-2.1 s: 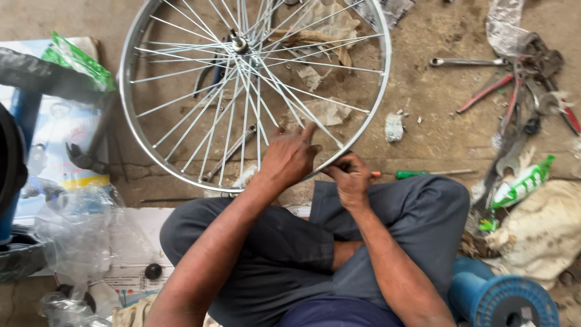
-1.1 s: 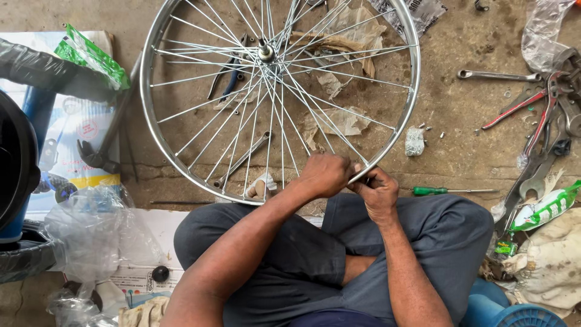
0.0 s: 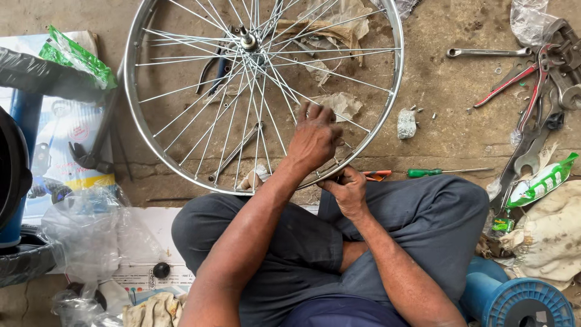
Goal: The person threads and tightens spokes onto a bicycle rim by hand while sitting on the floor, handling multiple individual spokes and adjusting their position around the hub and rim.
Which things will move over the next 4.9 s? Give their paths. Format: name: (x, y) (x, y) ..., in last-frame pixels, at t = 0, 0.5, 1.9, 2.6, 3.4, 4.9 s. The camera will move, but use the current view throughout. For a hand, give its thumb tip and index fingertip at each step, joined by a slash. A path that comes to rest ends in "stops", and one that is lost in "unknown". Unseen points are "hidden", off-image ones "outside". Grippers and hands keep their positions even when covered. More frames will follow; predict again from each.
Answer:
left hand: (340, 140)/(335, 139) (334, 156)/(326, 157) (336, 152)/(330, 149) (335, 156)/(335, 155) (340, 161)/(336, 159) (340, 154)/(335, 152)
right hand: (320, 183)/(323, 177) (334, 174)/(343, 169) (341, 170)/(350, 163) (345, 176)/(347, 173) (343, 169)/(346, 168) (339, 168)/(343, 164)

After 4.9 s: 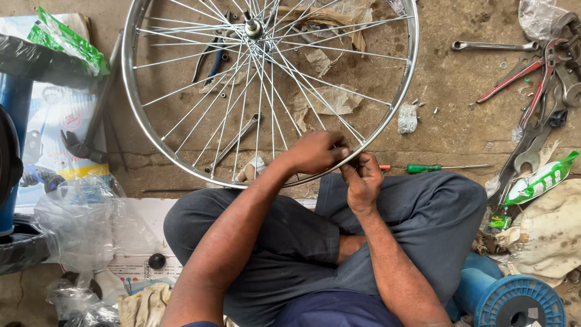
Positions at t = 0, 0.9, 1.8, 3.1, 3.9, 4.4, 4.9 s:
left hand: (347, 150)/(342, 148) (348, 146)/(333, 155) (343, 148)/(337, 149) (339, 147)/(326, 157) (298, 159)/(295, 165) (316, 159)/(312, 158) (330, 151)/(331, 149)
right hand: (345, 164)/(350, 160) (344, 163)/(347, 158) (343, 166)/(347, 160) (339, 164)/(340, 159) (368, 134)/(360, 129) (365, 133)/(360, 131) (386, 140)/(375, 141)

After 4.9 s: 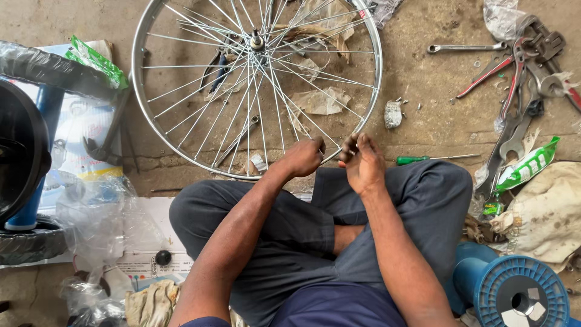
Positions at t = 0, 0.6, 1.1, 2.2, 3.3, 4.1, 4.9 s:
left hand: (317, 153)/(318, 151) (325, 151)/(325, 154) (324, 153)/(322, 158) (326, 149)/(325, 157) (327, 149)/(317, 155) (331, 151)/(323, 154) (318, 156)/(310, 157)
right hand: (365, 138)/(356, 140) (339, 169)/(339, 164) (329, 167)/(334, 167) (332, 161)/(337, 159) (327, 164)/(328, 163) (329, 165)/(330, 166) (323, 172)/(322, 169)

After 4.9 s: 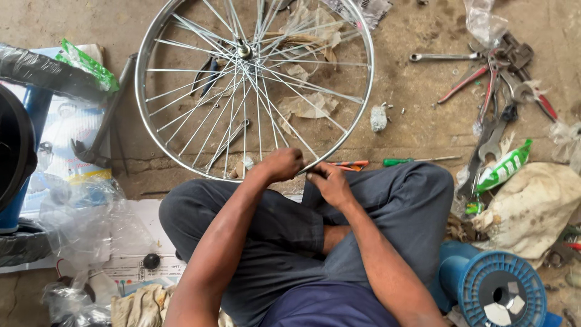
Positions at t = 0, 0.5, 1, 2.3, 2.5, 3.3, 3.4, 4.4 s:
silver spoked bicycle wheel: (249, 58) (251, 64) (252, 68) (254, 60) (261, 63) (242, 65) stops
left hand: (306, 161)/(298, 162) (282, 106)/(279, 113) (278, 109)/(273, 112) (307, 163)/(300, 163) (316, 164)/(308, 169) (313, 145)/(304, 149) (311, 144)/(303, 147) (309, 153)/(308, 145)
right hand: (311, 176)/(310, 173) (305, 121)/(308, 126) (276, 64)/(275, 61) (348, 169)/(342, 161) (343, 175)/(339, 170) (322, 172)/(321, 167) stops

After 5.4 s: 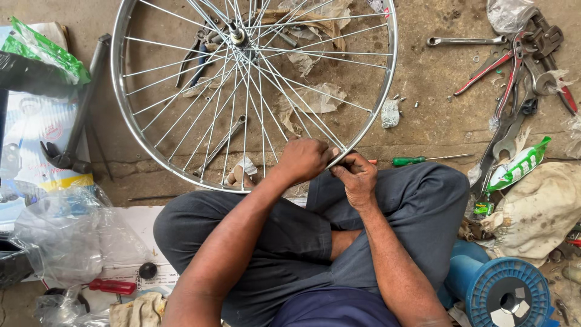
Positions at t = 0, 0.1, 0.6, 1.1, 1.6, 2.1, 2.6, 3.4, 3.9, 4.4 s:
silver spoked bicycle wheel: (244, 45) (245, 46) (242, 46) (247, 40) (246, 40) (247, 41) (260, 36) (253, 37) (256, 41) (248, 42)
left hand: (331, 151)/(321, 157) (327, 158)/(325, 159) (328, 152)/(320, 154) (312, 146)/(314, 140) (304, 149)/(302, 147) (316, 148)/(309, 135) (314, 144)/(315, 139) (321, 158)/(314, 157) (324, 157)/(311, 162) (315, 156)/(311, 152)
right hand: (334, 166)/(336, 163) (334, 168)/(336, 164) (333, 165)/(335, 162) (321, 173)/(321, 169) (310, 179)/(310, 175) (315, 171)/(316, 167) (325, 167)/(329, 164) (327, 168)/(330, 167) (325, 168)/(327, 166) (296, 186)/(294, 180)

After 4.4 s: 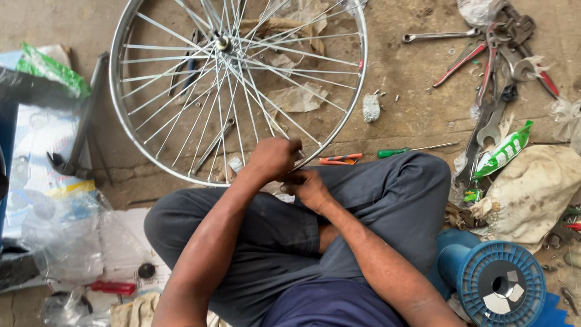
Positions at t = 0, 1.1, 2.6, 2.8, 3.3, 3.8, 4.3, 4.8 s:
silver spoked bicycle wheel: (230, 52) (218, 56) (222, 47) (222, 47) (226, 45) (227, 46) (226, 45) (223, 54)
left hand: (300, 155)/(296, 152) (306, 151)/(305, 152) (306, 151)/(302, 153) (303, 152)/(302, 152) (307, 146)/(299, 151) (303, 150)/(300, 149) (295, 149)/(294, 152) (267, 117)/(258, 122)
right hand: (284, 186)/(282, 180) (385, 106)/(385, 100) (307, 164)/(308, 157) (307, 165)/(308, 158) (306, 163)/(306, 156) (306, 165)/(307, 160) (303, 170)/(305, 165) (300, 108)/(301, 98)

